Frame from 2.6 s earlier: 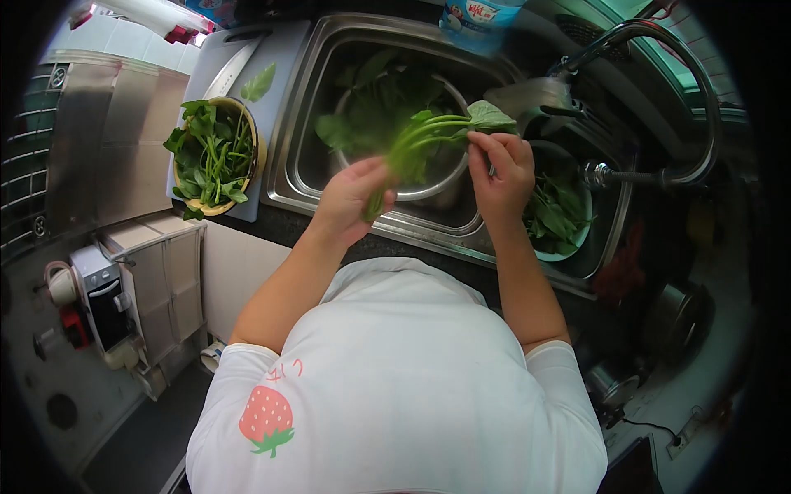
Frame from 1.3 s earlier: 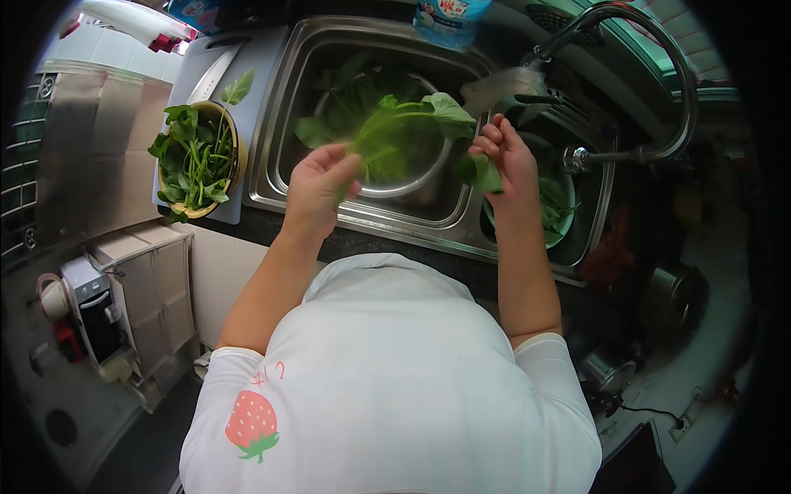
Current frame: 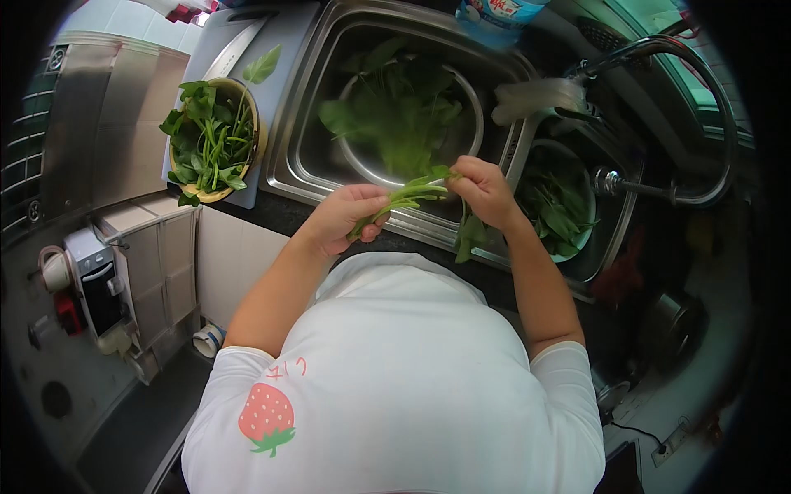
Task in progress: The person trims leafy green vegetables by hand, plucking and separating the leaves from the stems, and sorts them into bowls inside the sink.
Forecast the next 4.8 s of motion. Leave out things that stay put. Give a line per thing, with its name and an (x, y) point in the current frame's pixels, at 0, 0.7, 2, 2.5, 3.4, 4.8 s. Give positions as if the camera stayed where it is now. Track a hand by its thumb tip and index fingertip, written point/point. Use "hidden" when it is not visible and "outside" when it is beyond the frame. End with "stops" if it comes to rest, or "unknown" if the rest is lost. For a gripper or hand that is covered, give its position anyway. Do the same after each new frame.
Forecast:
bunch of leafy green stems: (398, 200) (324, 129) (357, 156) (377, 134) (399, 133) (333, 144)
left hand: (386, 195)/(398, 200) (339, 146)/(327, 162) (382, 166)/(384, 163) (387, 158)/(391, 151) (408, 172)/(412, 155) (359, 151)/(361, 150)
right hand: (454, 177)/(450, 180) (412, 157)/(408, 157) (479, 128)/(472, 128) (417, 157)/(414, 148) (428, 156)/(436, 151) (447, 158)/(437, 148)

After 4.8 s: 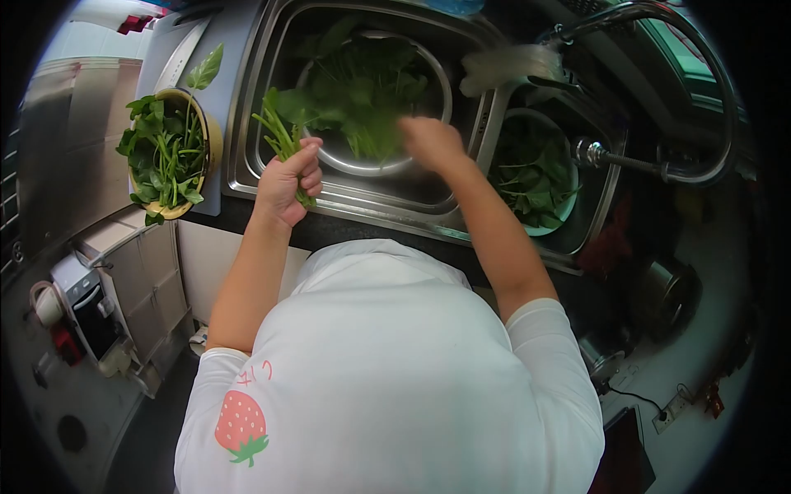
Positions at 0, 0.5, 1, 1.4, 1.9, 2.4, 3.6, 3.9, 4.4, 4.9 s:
bunch of leafy green stems: (284, 142) (331, 151) (324, 139) (340, 132) (347, 138) (356, 143) (335, 137) (299, 142) (355, 150) (287, 143)
left hand: (313, 146)/(315, 144) (349, 151)/(355, 158) (351, 150)/(346, 142) (360, 164)/(355, 156) (363, 173)/(357, 160) (363, 164)/(357, 157) (355, 164)/(354, 149) (335, 163)/(329, 155) (381, 189)/(378, 179) (282, 149)/(295, 145)
right hand: (412, 139)/(401, 129) (383, 157)/(383, 149) (402, 176)/(406, 156) (392, 174)/(403, 164) (410, 136)/(402, 128) (407, 146)/(401, 142) (403, 114)/(394, 119) (411, 117)/(403, 126) (449, 149)/(443, 153) (504, 187)/(506, 167)

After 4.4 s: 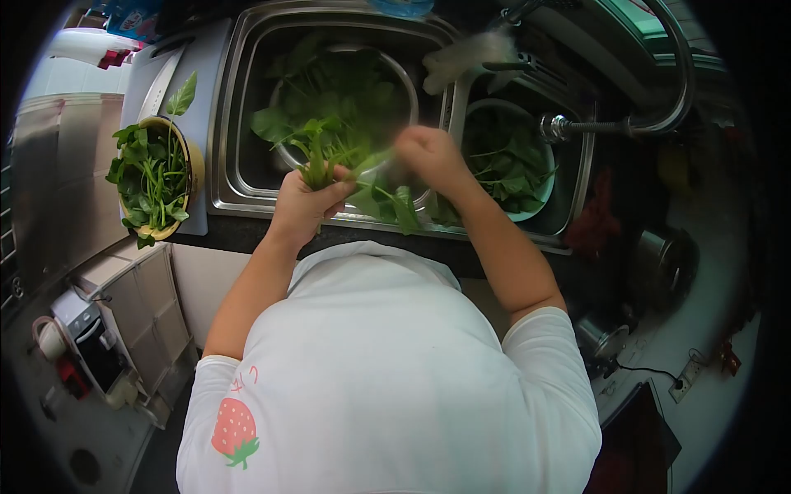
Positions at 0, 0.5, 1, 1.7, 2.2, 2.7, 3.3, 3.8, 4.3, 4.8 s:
bunch of leafy green stems: (321, 154) (260, 156) (264, 157) (303, 145) (299, 148) (313, 149) (374, 149) (301, 148) (305, 151) (320, 153)
left hand: (349, 187)/(346, 178) (256, 162)/(267, 157) (282, 157)/(286, 162) (325, 158)/(326, 155) (318, 172)/(320, 168) (336, 185)/(333, 177) (399, 192)/(402, 180) (323, 167)/(321, 162) (327, 173)/(324, 167) (342, 175)/(338, 170)
right hand: (409, 141)/(406, 147) (480, 177)/(479, 158) (363, 154)/(371, 152) (372, 135)/(370, 122) (372, 143)/(369, 135) (367, 169)/(369, 168) (444, 158)/(436, 161) (481, 161)/(492, 154) (506, 149)/(508, 145) (531, 153)/(530, 147)

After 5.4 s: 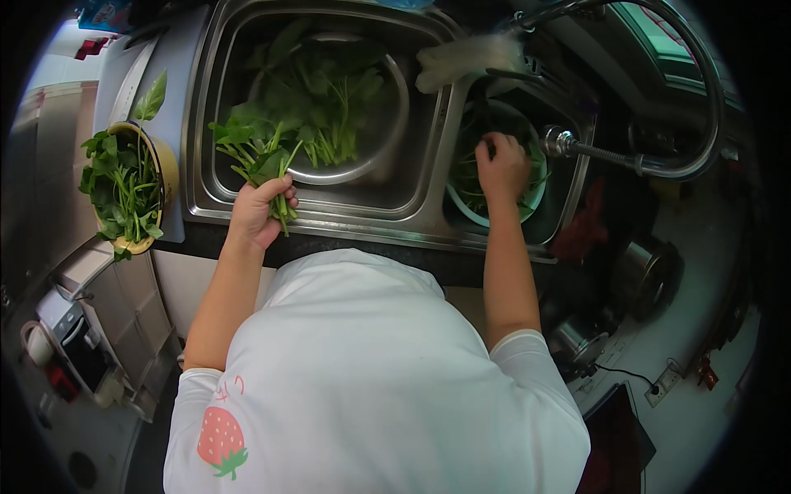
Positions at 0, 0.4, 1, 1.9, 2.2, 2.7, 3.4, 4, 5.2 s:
bunch of leafy green stems: (262, 158) (261, 161) (317, 159) (245, 164) (289, 155) (269, 180) (280, 171) (261, 194) (276, 182)
large green leaf: hidden hidden hidden (287, 73) (282, 91) (275, 120) (363, 127) (331, 125) (313, 184)
left hand: (289, 178)/(286, 174) (288, 181)/(285, 177) (340, 176)/(343, 176) (272, 173)/(270, 171) (315, 187)/(308, 168) (293, 214)/(302, 197) (314, 213)/(311, 191) (300, 255)/(293, 212) (291, 231)/(280, 207)
right hand: (482, 153)/(492, 144) (493, 129)/(495, 127) (442, 172)/(440, 148) (347, 119)/(350, 111) (345, 152)/(352, 138) (348, 171)/(333, 167) (474, 132)/(466, 130) (490, 190)/(488, 177) (386, 186)/(374, 180)

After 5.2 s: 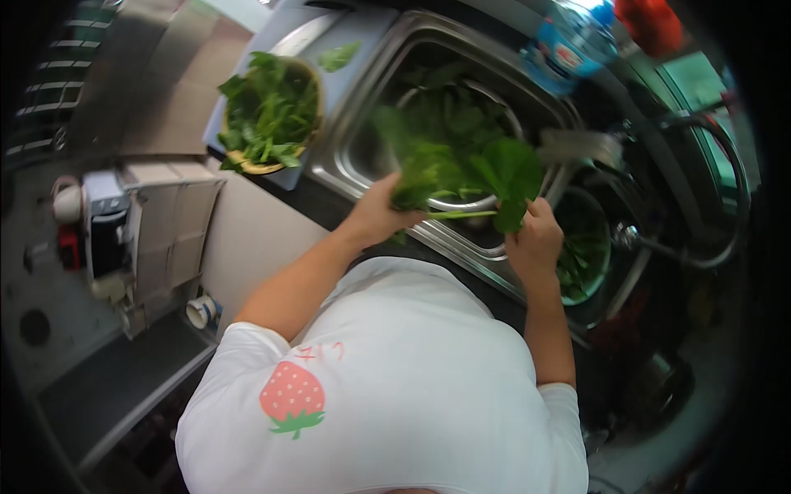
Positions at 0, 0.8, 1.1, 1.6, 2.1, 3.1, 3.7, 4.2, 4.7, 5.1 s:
bunch of leafy green stems: (426, 175) (273, 107) (269, 115) stops
large green leaf: (509, 173) (489, 158) (499, 163) (486, 196) (472, 195) (283, 113) stops
leafy green sprig: hidden hidden hidden hidden hidden (430, 148) (496, 153) (500, 159) (516, 197) (493, 195)
left hand: (423, 218)/(421, 195) (293, 128)/(254, 100) (285, 118)/(258, 93) (468, 202)/(469, 196) (444, 183)/(458, 195) (327, 127)/(323, 110) (476, 177)/(473, 179) (479, 188)/(485, 197) (485, 212)/(489, 216) (490, 214)/(482, 232)
right hand: (512, 213)/(507, 205) (472, 212)/(468, 210) (479, 212)/(475, 210) (474, 248)/(475, 229) (504, 208)/(491, 205) (441, 176)/(447, 168) (487, 190)/(488, 186) (563, 227)/(573, 221) (578, 240)/(584, 233) (507, 234)/(510, 230)

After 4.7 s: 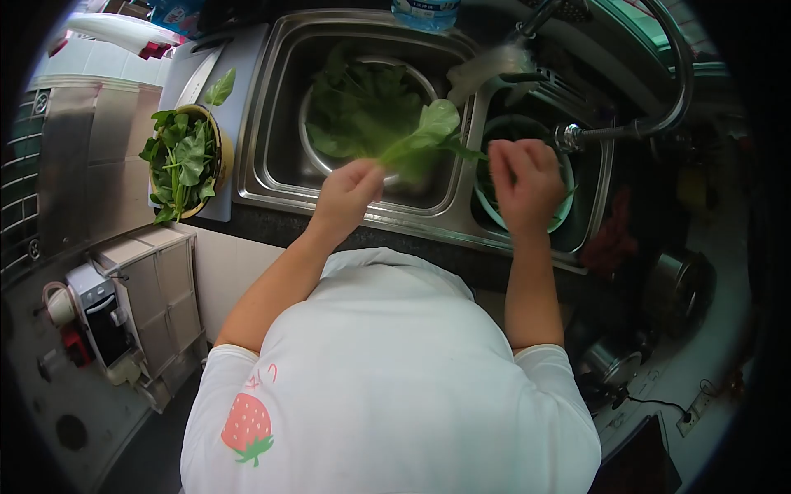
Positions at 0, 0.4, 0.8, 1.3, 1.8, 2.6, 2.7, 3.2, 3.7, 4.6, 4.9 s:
leafy green sprig: (410, 142) (374, 149) (379, 149) (385, 149) (366, 142) (354, 137) (357, 137) (354, 135) (362, 128) (342, 128) (347, 136)
left hand: (381, 169)/(391, 172) (381, 168)/(383, 190) (389, 164)/(386, 177) (382, 159)/(382, 167) (381, 169)/(380, 177) (366, 160)/(362, 159) (367, 157)/(364, 159) (375, 149)/(382, 154) (354, 149)/(360, 146) (338, 137)/(339, 128) (339, 141)/(343, 128)
right hand: (493, 156)/(497, 147) (405, 181)/(403, 175) (407, 175)/(404, 171) (424, 152)/(424, 141) (421, 155)/(416, 156) (505, 165)/(512, 144) (477, 148)/(481, 133) (400, 152)/(404, 152) (398, 128)/(402, 119) (363, 118)/(360, 116) (367, 127)/(367, 129)

